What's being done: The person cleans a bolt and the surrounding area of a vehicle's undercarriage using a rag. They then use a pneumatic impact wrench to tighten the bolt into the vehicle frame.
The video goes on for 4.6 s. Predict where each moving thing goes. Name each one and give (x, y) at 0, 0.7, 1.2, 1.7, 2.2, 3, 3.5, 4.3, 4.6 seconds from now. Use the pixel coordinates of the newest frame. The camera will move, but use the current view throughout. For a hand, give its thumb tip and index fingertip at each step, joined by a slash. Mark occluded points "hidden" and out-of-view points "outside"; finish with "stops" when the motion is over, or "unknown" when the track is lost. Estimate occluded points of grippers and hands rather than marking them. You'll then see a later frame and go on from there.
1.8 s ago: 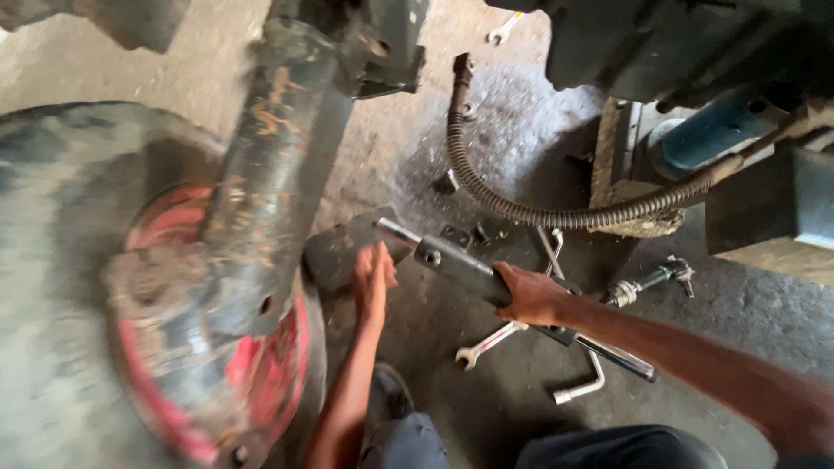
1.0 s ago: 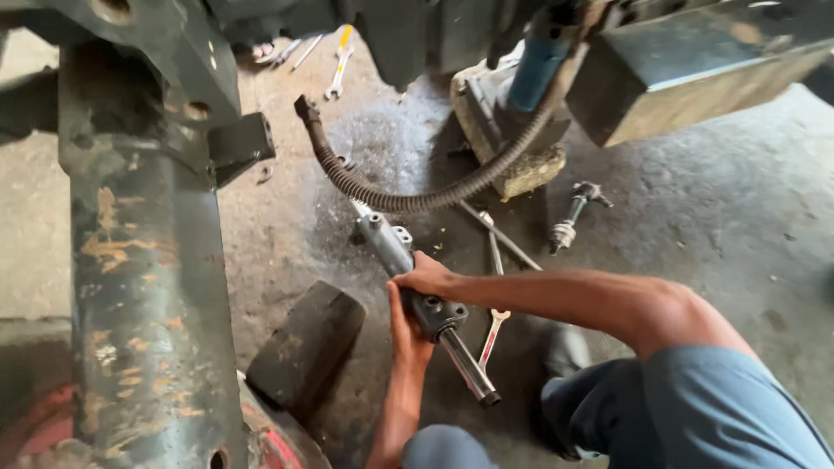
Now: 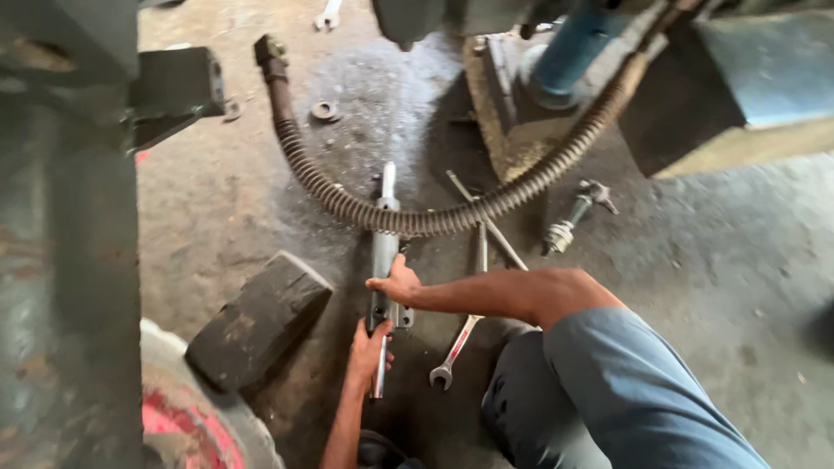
grey hydraulic steering cylinder: (384, 267) (361, 305) stops
dark blue rag: hidden hidden outside (268, 257) (277, 220) (244, 252) (252, 245) (253, 256) (251, 255)
left hand: (391, 322)/(383, 318) outside outside (221, 192)/(251, 220) (247, 166)/(259, 168) (207, 201)/(219, 210) (218, 194)/(226, 196) (220, 203)/(223, 205) (217, 201)/(220, 203)
right hand: (371, 282)/(402, 262) (358, 116)/(340, 142) (238, 154)/(238, 160) (272, 141)/(254, 164) (221, 133)/(219, 120) (272, 186)/(277, 186) (212, 131)/(220, 132) (237, 133)/(242, 141) (253, 170)/(258, 168)

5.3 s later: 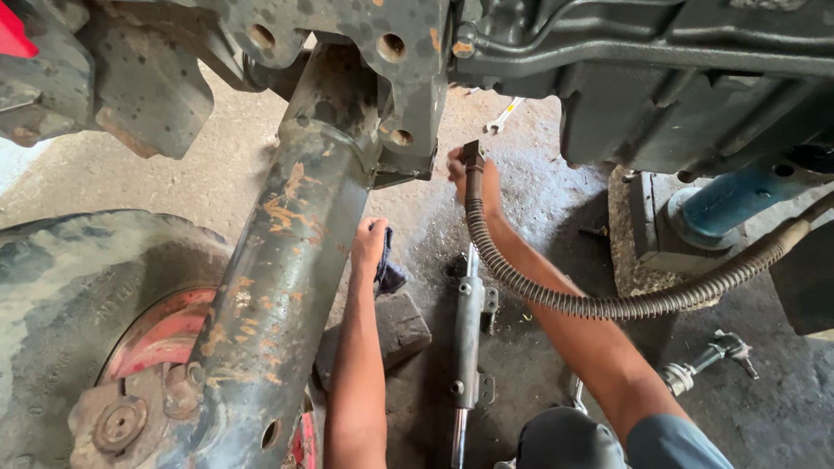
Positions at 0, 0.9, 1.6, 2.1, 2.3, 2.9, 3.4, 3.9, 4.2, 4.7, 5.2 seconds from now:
dark blue rag: (390, 268) (394, 270) (395, 271) (396, 269) (396, 269) (396, 269) (398, 270) (398, 267) (397, 269) (397, 270) (409, 231)
left hand: (383, 220)/(380, 224) (394, 221)/(390, 224) (397, 220)/(392, 222) (398, 219)/(391, 222) (397, 219)/(392, 222) (400, 220)/(394, 223) (403, 220)/(395, 223) (399, 219)/(394, 223) (400, 219)/(394, 220) (401, 219)/(395, 222) (389, 197)/(401, 199)
right hand: (449, 160)/(447, 163) (445, 154)/(442, 155) (445, 161)/(442, 156) (438, 158)/(435, 163) (437, 160)/(443, 171) (447, 148)/(441, 150) (444, 148)/(439, 150) (438, 168)/(439, 155) (451, 169)/(446, 155) (450, 154)/(446, 139) (422, 226)/(422, 231)

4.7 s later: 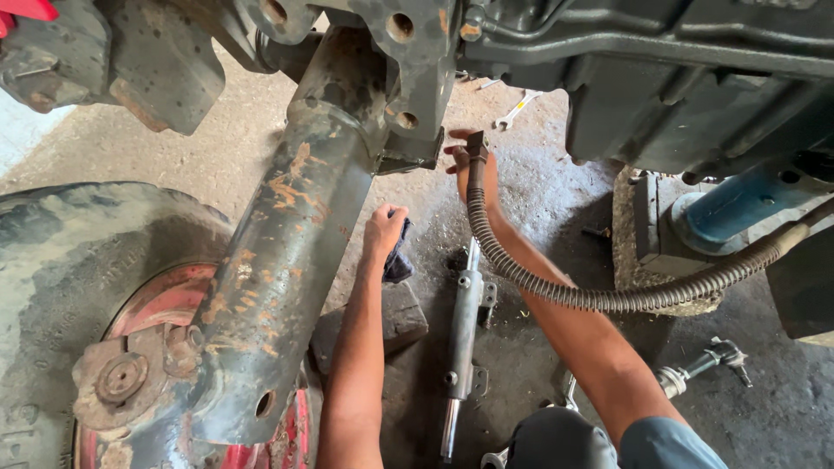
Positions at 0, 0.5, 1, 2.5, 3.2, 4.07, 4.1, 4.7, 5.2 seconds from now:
dark blue rag: (397, 259) (412, 220) (402, 244) (379, 325) (449, 227) (428, 231) (428, 231) (437, 234) (452, 247)
left hand: (404, 209)/(398, 211) (393, 185)/(405, 188) (407, 207)/(393, 212) (454, 292)/(451, 291) (439, 233)/(442, 217) (415, 212)/(416, 216) (415, 212)/(416, 216) (409, 214)/(422, 221) (437, 226)/(437, 216)
right hand: (456, 144)/(453, 129) (425, 216)/(424, 221) (461, 277)/(465, 280) (501, 324)/(498, 317) (445, 253)/(445, 243) (431, 237)/(432, 229) (427, 240)/(429, 230) (464, 224)/(461, 222) (458, 225)/(448, 233)

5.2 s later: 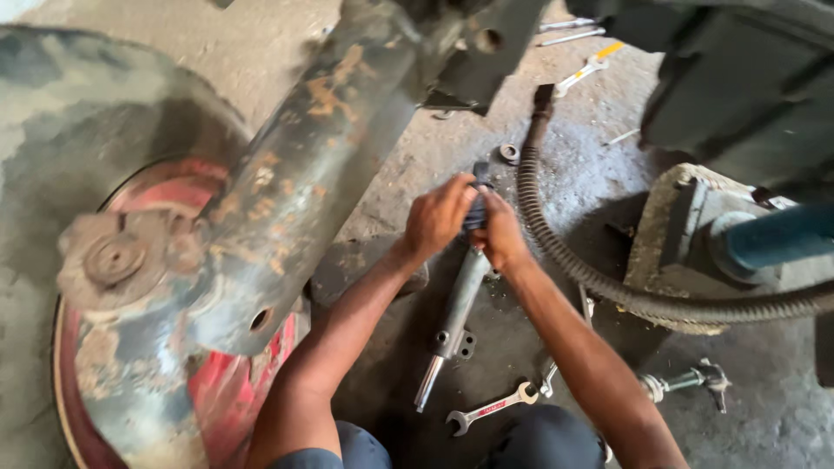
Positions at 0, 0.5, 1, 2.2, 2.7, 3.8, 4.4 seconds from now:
dark blue rag: (476, 208) (457, 189) (488, 203) (471, 250) (467, 220) (499, 236) (439, 287)
dark steel bolt: hidden hidden (427, 210) hidden (442, 208) hidden (393, 253)
left hand: (465, 184)/(466, 173) (453, 221)/(449, 212) (413, 202)/(428, 229) (460, 221)/(456, 216) (445, 224)/(447, 205) (419, 241)/(404, 225) (443, 264)/(444, 259)
right hand: (484, 188)/(471, 194) (467, 192)/(473, 191) (507, 193)/(506, 179) (467, 234)/(464, 212) (455, 220)/(457, 209) (489, 228)/(487, 230) (480, 259)/(466, 244)

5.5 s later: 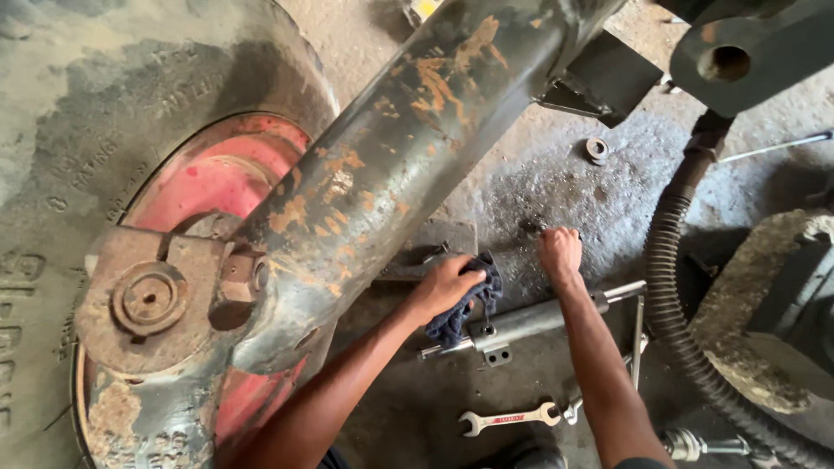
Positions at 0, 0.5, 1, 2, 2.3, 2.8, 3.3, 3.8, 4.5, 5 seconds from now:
dark blue rag: (464, 300) (509, 256) (464, 291) (453, 294) (470, 301) (491, 257) (543, 271) (525, 286) (544, 269) (523, 283)
dark steel bolt: (534, 231) (494, 234) (472, 267) (497, 264) (484, 244) (499, 258) (513, 272) (498, 278) (442, 226) (405, 238)
left hand: (482, 273)/(484, 272) (498, 264)/(501, 243) (444, 235)/(463, 245) (463, 250)/(474, 254) (463, 244)/(471, 245) (465, 244)/(470, 249) (493, 280)/(494, 266) (496, 286)/(499, 262) (443, 239)/(438, 224) (397, 243)/(399, 233)
right hand: (540, 240)/(542, 237) (517, 255)/(508, 256) (498, 251)/(491, 257) (519, 257)/(516, 267) (479, 282)/(478, 260) (500, 274)/(509, 251) (570, 234)/(541, 233) (533, 243)/(515, 244) (556, 243)/(548, 231) (527, 262)/(525, 254)

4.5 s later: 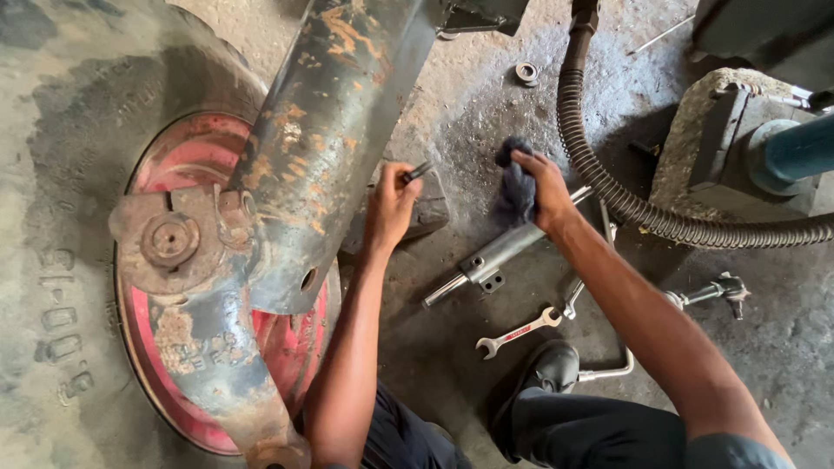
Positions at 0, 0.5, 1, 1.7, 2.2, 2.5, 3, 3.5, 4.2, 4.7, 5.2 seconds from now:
dark blue rag: (516, 182) (505, 206) (460, 211) (495, 206) (485, 213) (477, 212) (470, 215) (469, 223) (479, 206) (469, 203) (459, 203)
dark steel bolt: (417, 172) (391, 203) (387, 205) (380, 208) stops
dark steel bolt: hidden hidden hidden hidden hidden hidden (525, 216) (458, 222) (502, 224) hidden hidden
left hand: (421, 182)/(413, 172) (386, 209)/(385, 198) (444, 191)/(443, 200) (477, 199)/(482, 210) (444, 200)/(471, 196) (470, 213)/(475, 204) (471, 207)/(483, 202) (433, 192)/(454, 203) (465, 215)/(468, 234) (467, 221)/(471, 216) (425, 203)/(434, 201)
right hand: (518, 155)/(510, 149) (503, 186)/(499, 180) (511, 209)/(501, 198) (597, 224)/(603, 219) (608, 221)/(613, 216) (616, 206)/(617, 201) (512, 226)/(515, 196) (541, 223)/(529, 220) (528, 193)/(523, 190) (496, 219)/(494, 206) (515, 219)/(524, 199)

